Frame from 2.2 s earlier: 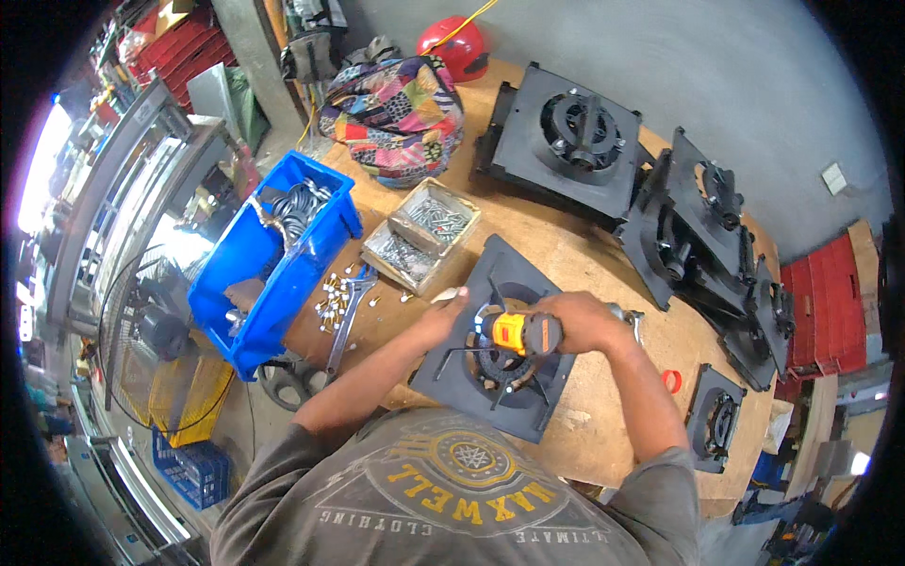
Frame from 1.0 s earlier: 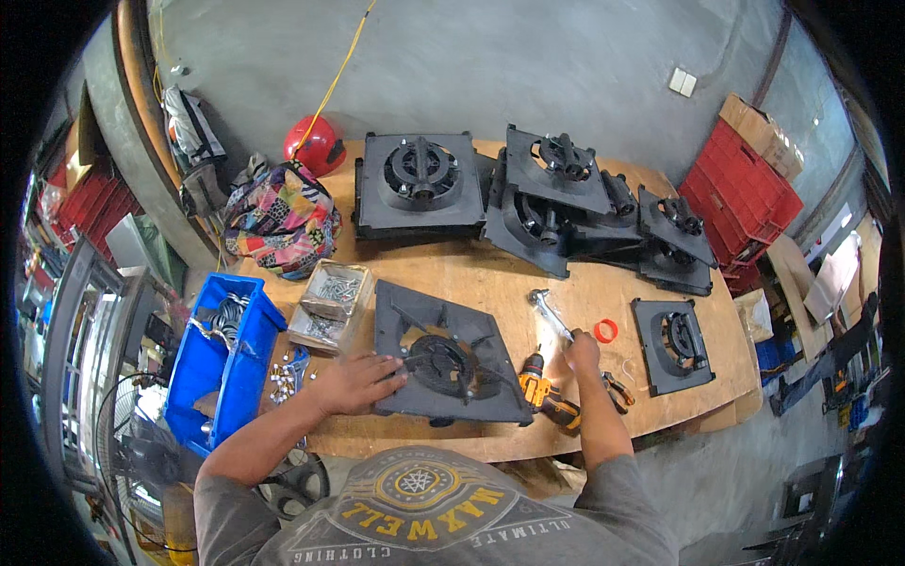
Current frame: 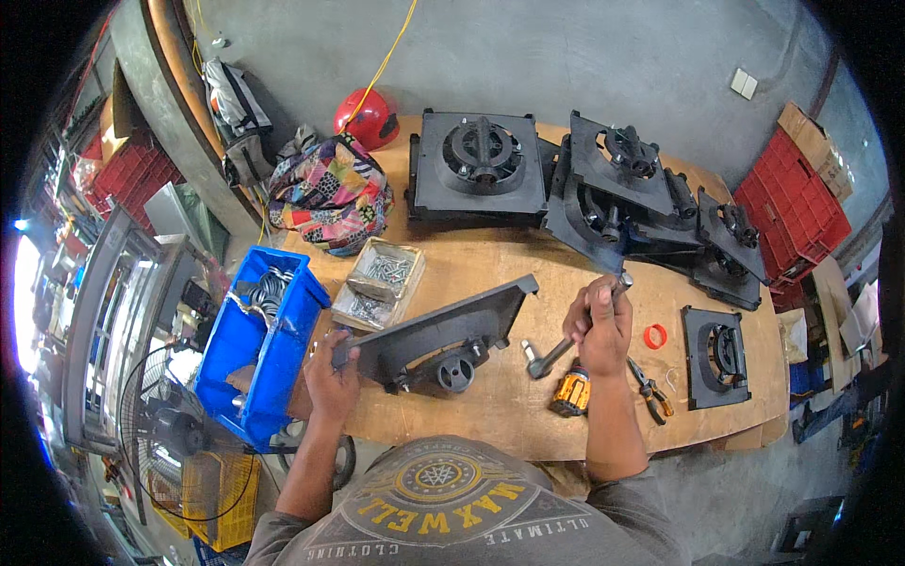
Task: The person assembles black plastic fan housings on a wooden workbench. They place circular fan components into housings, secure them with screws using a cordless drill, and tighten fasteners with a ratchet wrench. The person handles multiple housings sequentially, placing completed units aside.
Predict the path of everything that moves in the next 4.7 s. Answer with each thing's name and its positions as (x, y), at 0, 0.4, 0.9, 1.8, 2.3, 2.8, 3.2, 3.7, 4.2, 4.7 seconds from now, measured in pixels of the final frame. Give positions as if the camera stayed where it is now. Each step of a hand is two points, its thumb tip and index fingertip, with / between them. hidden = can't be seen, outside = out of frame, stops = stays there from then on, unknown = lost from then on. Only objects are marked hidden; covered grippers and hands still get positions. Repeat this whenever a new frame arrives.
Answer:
black square housing with ring burner: (438, 340) (437, 335) (434, 331) (424, 311) (426, 313) (429, 317) (437, 317) (438, 318) (435, 313) (437, 322)
chrome ratchet wrench: (568, 337) (532, 346) (520, 339) (536, 326) (531, 316) (536, 340) (545, 330) (535, 330) (529, 334) (540, 318)
left hand: (353, 348)/(341, 334) (351, 337)/(342, 331) (449, 317)/(425, 291) (484, 370)/(476, 319) (487, 368)/(474, 336) (489, 369)/(474, 344) (491, 371)/(483, 346) (494, 368)/(483, 346) (487, 368)/(478, 343) (496, 376)/(487, 348)
right hand: (599, 288)/(588, 303) (553, 287)/(538, 304) (566, 269)/(549, 289) (592, 284)/(574, 292) (579, 247)/(558, 269) (592, 283)/(587, 285) (563, 317)/(572, 307) (558, 321)/(563, 316) (545, 326)/(552, 322) (560, 303)/(564, 296)

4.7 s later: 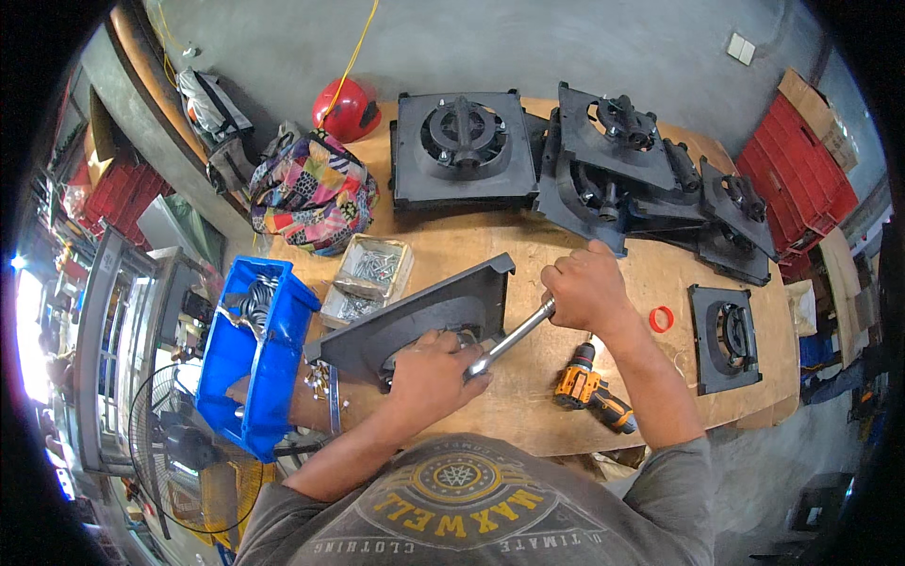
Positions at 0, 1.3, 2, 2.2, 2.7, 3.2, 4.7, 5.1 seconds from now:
black square housing with ring burner: (424, 324) (422, 322) (421, 320) (419, 316) (416, 304) (412, 305) (414, 303) (419, 298)
chrome ratchet wrench: (526, 327) (519, 321) (528, 329) (529, 326) (504, 345) (484, 346) (497, 344) (511, 351)
left hand: (488, 380)/(477, 350) (482, 377)/(474, 347) (481, 376)/(472, 347) (479, 368)/(471, 342) (464, 310)/(453, 308) (459, 306)/(446, 309) stops
right hand: (555, 296)/(559, 289) (547, 281)/(553, 279) (564, 311)/(578, 278) (580, 300)/(568, 286) (514, 297)/(507, 312) (484, 316)/(480, 325) (519, 286)/(520, 309) (562, 301)/(556, 319)

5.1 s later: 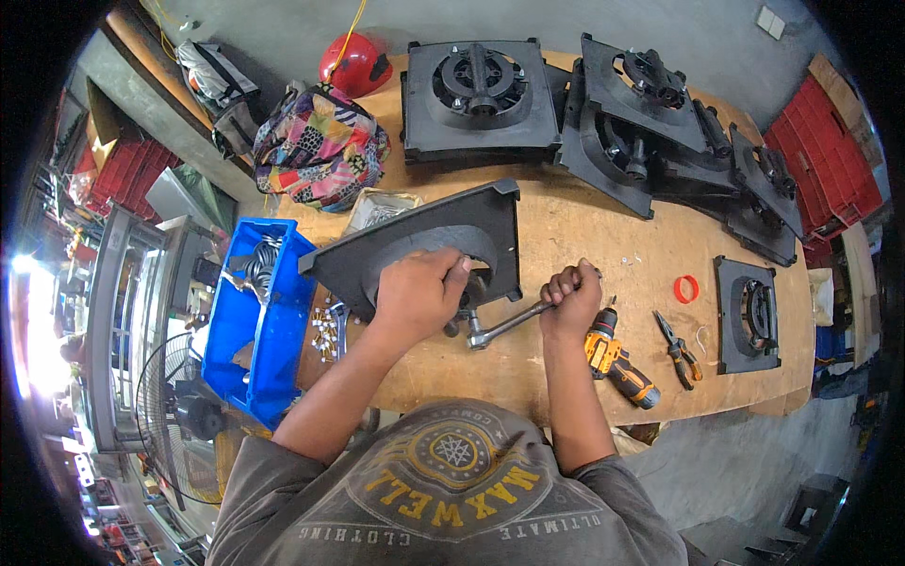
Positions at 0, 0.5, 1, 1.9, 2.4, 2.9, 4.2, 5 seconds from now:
black square housing with ring burner: (428, 255) (429, 253) (429, 248) (426, 248) (428, 255) (428, 253) (444, 264) (430, 274)
chrome ratchet wrench: (529, 314) (530, 315) (516, 301) (507, 302) (513, 299) (532, 307) (535, 314) (508, 344)
left hand: (467, 266)/(453, 270) (463, 259)/(450, 262) (461, 254)/(449, 256) (463, 253)/(450, 256) (464, 265)/(454, 265) (462, 262)/(452, 265) (416, 239)/(389, 236) (429, 238)/(409, 234)
right hand: (585, 262)/(579, 282) (592, 273)/(586, 287) (549, 242)/(541, 263) (528, 238)/(523, 255) (541, 225)/(541, 251) (592, 249)/(583, 266) (600, 261)/(587, 277) (492, 322)/(506, 342)

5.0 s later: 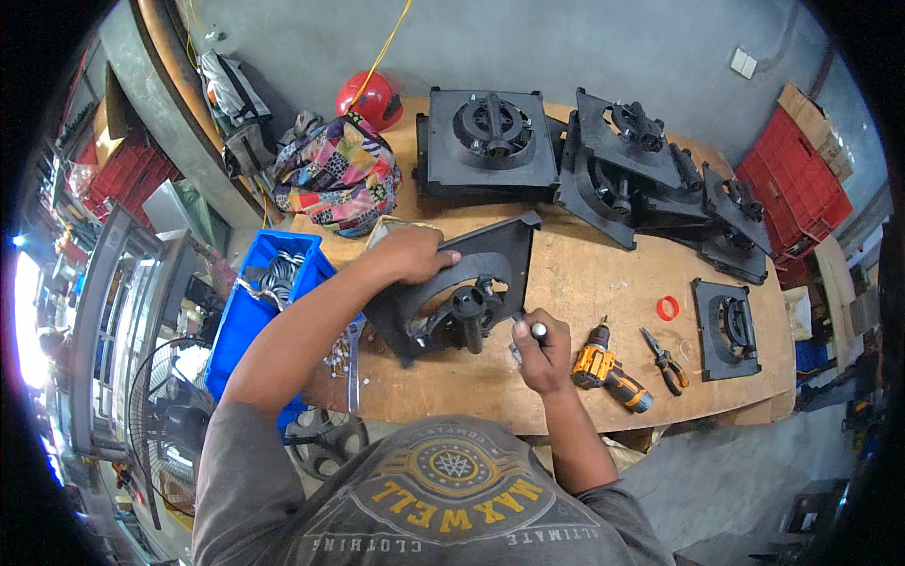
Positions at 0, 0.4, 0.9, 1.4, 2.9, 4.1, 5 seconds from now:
black square housing with ring burner: (452, 289) (451, 310) (457, 317) (462, 320) (471, 322) (470, 321) (478, 332)
chrome ratchet wrench: (530, 340) (483, 378) (445, 384) (440, 402) (454, 420) (439, 413) (482, 366)
left hand: (455, 256)/(433, 254) (445, 270)/(438, 264) (457, 282)/(453, 273) (462, 285)/(458, 277) (466, 290)/(463, 281) (459, 288)/(457, 279) (466, 309)/(466, 292)
right hand: (518, 320)/(526, 340) (479, 341)/(485, 359) (421, 365)/(439, 378) (392, 410)/(418, 410) (397, 463)/(410, 456) (378, 442)/(396, 438) (497, 293)/(499, 312)

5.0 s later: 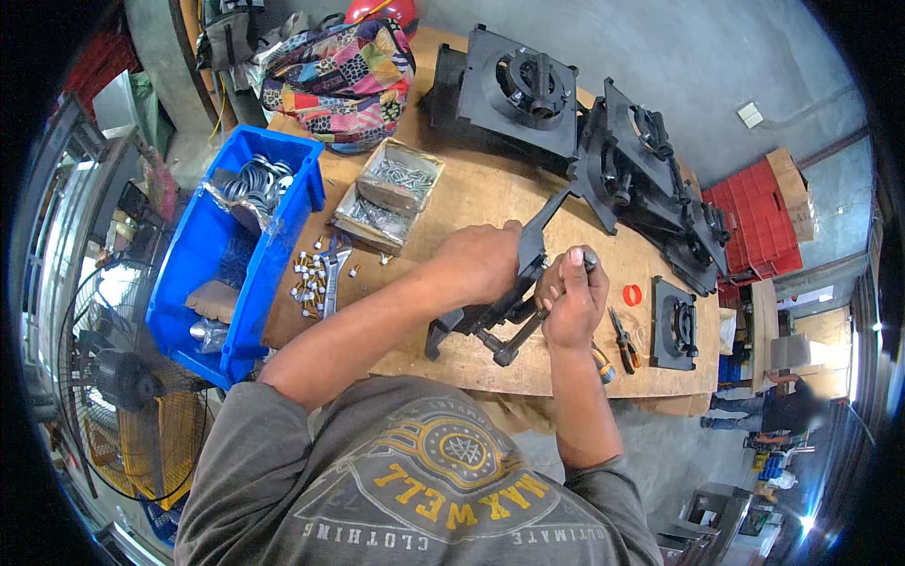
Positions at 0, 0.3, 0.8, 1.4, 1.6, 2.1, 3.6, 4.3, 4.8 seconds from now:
black square housing with ring burner: (512, 283) (507, 273) (510, 277) (514, 276) (510, 277) (504, 269) (634, 223) (709, 200) (710, 199)
chrome ratchet wrench: (534, 321) (482, 372) (491, 364) (527, 336) (534, 322) (532, 313) (518, 303) stops
left hand: (507, 258)/(503, 239) (496, 247)/(493, 230) (506, 244)/(498, 232) (503, 251)/(500, 233) (503, 252)/(500, 234) (489, 247)/(485, 227) (603, 289)/(612, 247) (463, 304)/(460, 287) (443, 309)/(440, 293)
right hand: (567, 252)/(562, 270) (429, 412)/(450, 402) (449, 396)/(476, 392) (523, 310)/(528, 315) (559, 274)/(553, 292) (547, 250)/(548, 274) (649, 271)/(638, 270) (724, 206)/(720, 208) (732, 201)/(727, 195)

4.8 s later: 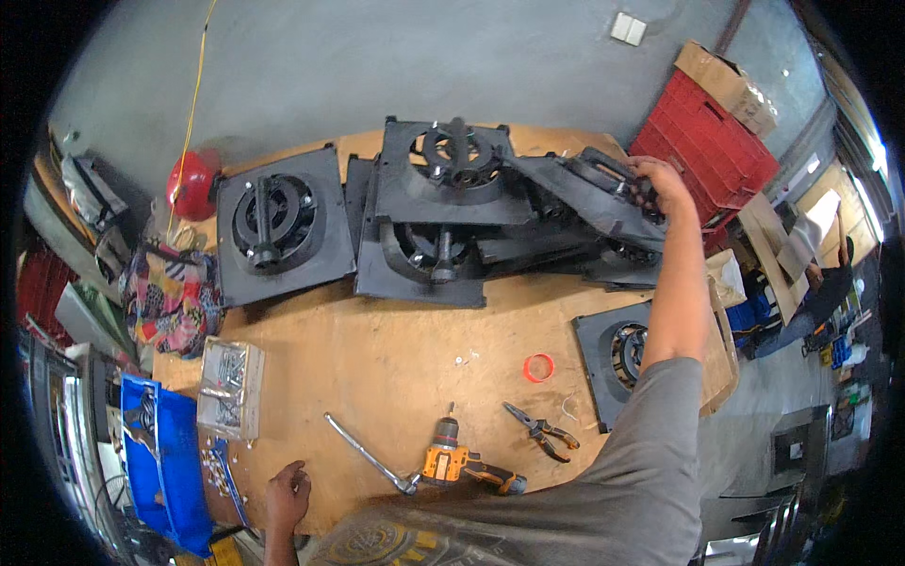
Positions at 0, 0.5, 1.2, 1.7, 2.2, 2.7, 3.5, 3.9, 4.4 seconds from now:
black square housing with ring burner: (594, 192) (604, 182) (567, 181) stops
left hand: (303, 480)/(299, 465) (307, 497)/(303, 485) (314, 493)/(310, 479) (382, 522)/(386, 500) outside outside outside outside outside
right hand: (635, 169)/(625, 163) (645, 148)/(637, 152) (634, 291)/(637, 290) (426, 531)/(398, 504) outside outside outside outside outside

